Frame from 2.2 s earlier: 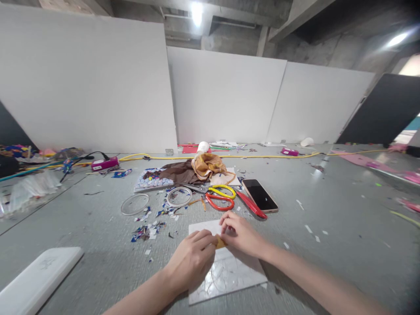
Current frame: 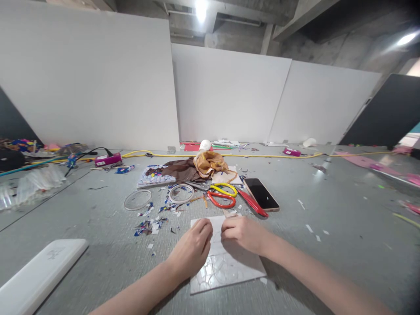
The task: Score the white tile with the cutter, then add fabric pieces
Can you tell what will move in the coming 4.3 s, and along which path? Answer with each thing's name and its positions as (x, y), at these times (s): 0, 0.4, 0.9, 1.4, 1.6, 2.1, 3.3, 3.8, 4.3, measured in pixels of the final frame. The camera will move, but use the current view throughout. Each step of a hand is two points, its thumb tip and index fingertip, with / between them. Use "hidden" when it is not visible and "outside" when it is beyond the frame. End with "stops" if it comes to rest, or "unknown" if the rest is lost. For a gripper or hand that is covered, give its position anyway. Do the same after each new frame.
left hand: (208, 236)/(216, 237) (208, 236)/(216, 238) (209, 235)/(216, 238) (209, 235)/(216, 238) (209, 236)/(216, 239) (209, 236)/(215, 239) (210, 236)/(216, 238) (202, 219)/(209, 220) (184, 216)/(201, 207)
right hand: (224, 234)/(222, 243) (223, 235)/(223, 242) (225, 237)/(229, 243) (226, 241)/(231, 247) (225, 238)/(230, 245) (225, 235)/(226, 239) (225, 228)/(222, 232) (224, 224)/(220, 226) (235, 212)/(231, 210)

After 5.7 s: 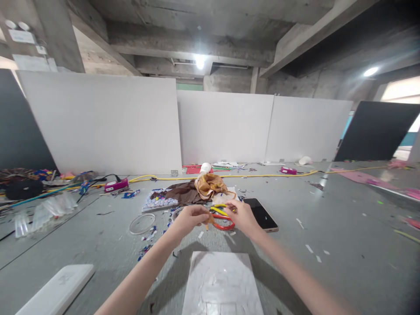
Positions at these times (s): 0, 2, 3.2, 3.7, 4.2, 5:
red and yellow scissors: (219, 215) hidden (232, 233) (232, 233) (231, 234) (234, 212)
small tan fabric piece: (209, 220) (207, 201) (208, 203) (208, 201) (204, 200) hidden
left hand: (212, 217)/(211, 219) (213, 198)/(214, 200) (214, 199)/(214, 201) (210, 197)/(210, 198) (206, 197)/(206, 197) unknown

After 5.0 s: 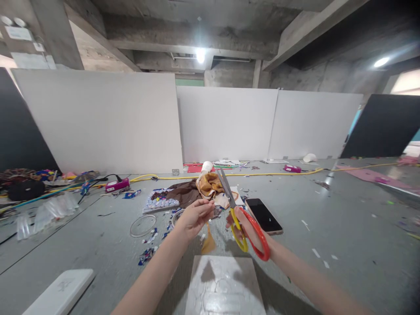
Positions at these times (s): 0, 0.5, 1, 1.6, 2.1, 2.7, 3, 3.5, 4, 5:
red and yellow scissors: (238, 216) (237, 216) (236, 216) (240, 223) (236, 227) (235, 219) (236, 222) (235, 223) (235, 225) (237, 217)
small tan fabric piece: hidden hidden hidden (218, 209) (215, 206) (211, 203) (211, 203) (210, 204) (210, 204) (206, 214)
right hand: (233, 207)/(230, 223) (232, 207)/(231, 221) (231, 208)/(231, 224) (237, 216)/(231, 234) (231, 230)/(231, 243) (233, 221)/(233, 239) (234, 224)/(234, 241) (233, 224)/(232, 239) (233, 224)/(234, 240) (228, 224)/(241, 230)

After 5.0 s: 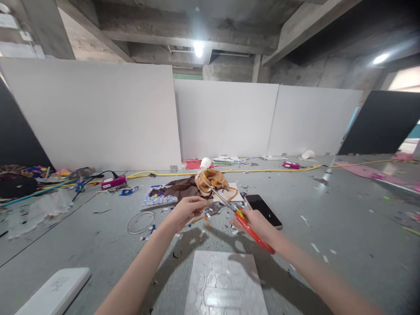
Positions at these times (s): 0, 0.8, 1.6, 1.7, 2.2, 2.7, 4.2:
white patterned tile: (225, 285) (225, 285) (225, 285) (225, 285) (230, 290) (231, 286) (234, 272)
red and yellow scissors: (238, 214) (219, 215) stops
small tan fabric piece: (205, 210) (207, 224) (214, 231) (214, 231) (228, 222) (228, 234) (230, 235)
left hand: (211, 203)/(209, 206) (208, 231)/(209, 218) (211, 243)/(213, 226) (210, 240)/(213, 226) outside/(226, 263) (224, 284)/(223, 253) (222, 248)/(222, 260)
right hand: (229, 221)/(241, 226) (216, 213)/(216, 208) (212, 231)/(213, 229) (213, 228)/(214, 228) (232, 219)/(236, 217) (233, 231)/(237, 228) (232, 232)/(236, 235)

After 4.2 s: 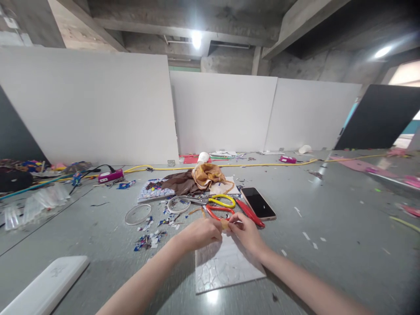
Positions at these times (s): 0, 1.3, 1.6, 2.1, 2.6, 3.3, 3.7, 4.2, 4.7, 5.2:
left hand: (217, 237)/(216, 247) (221, 239)/(221, 244) (221, 239)/(221, 244) (218, 238)/(220, 244) (218, 236)/(221, 244) (223, 238)/(228, 242) (219, 238)/(226, 244) (220, 238)/(228, 245) (224, 239)/(228, 240) (222, 237)/(227, 240)

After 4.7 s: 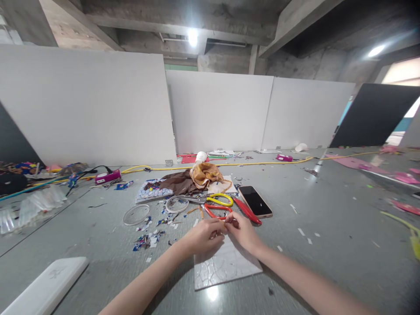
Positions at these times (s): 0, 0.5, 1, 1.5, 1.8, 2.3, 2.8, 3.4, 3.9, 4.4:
small tan fabric piece: (222, 226) (222, 224) (222, 225) (221, 226) (220, 225) (219, 225) (219, 222) (219, 237) stops
left hand: (221, 237)/(226, 238) (219, 235)/(225, 238) (220, 237)/(225, 236) (214, 231)/(216, 236) (190, 209)/(187, 207) (195, 228)/(204, 214) (195, 218)/(194, 206) (211, 251)/(214, 235) (211, 252)/(217, 241) (212, 252)/(222, 239)
right hand: (225, 223)/(225, 224) (225, 223)/(226, 225) (226, 224)/(226, 224) (226, 224)/(226, 225) (225, 222)/(227, 223) (223, 222)/(226, 220) (223, 221)/(226, 220) (227, 235)/(227, 235) stops

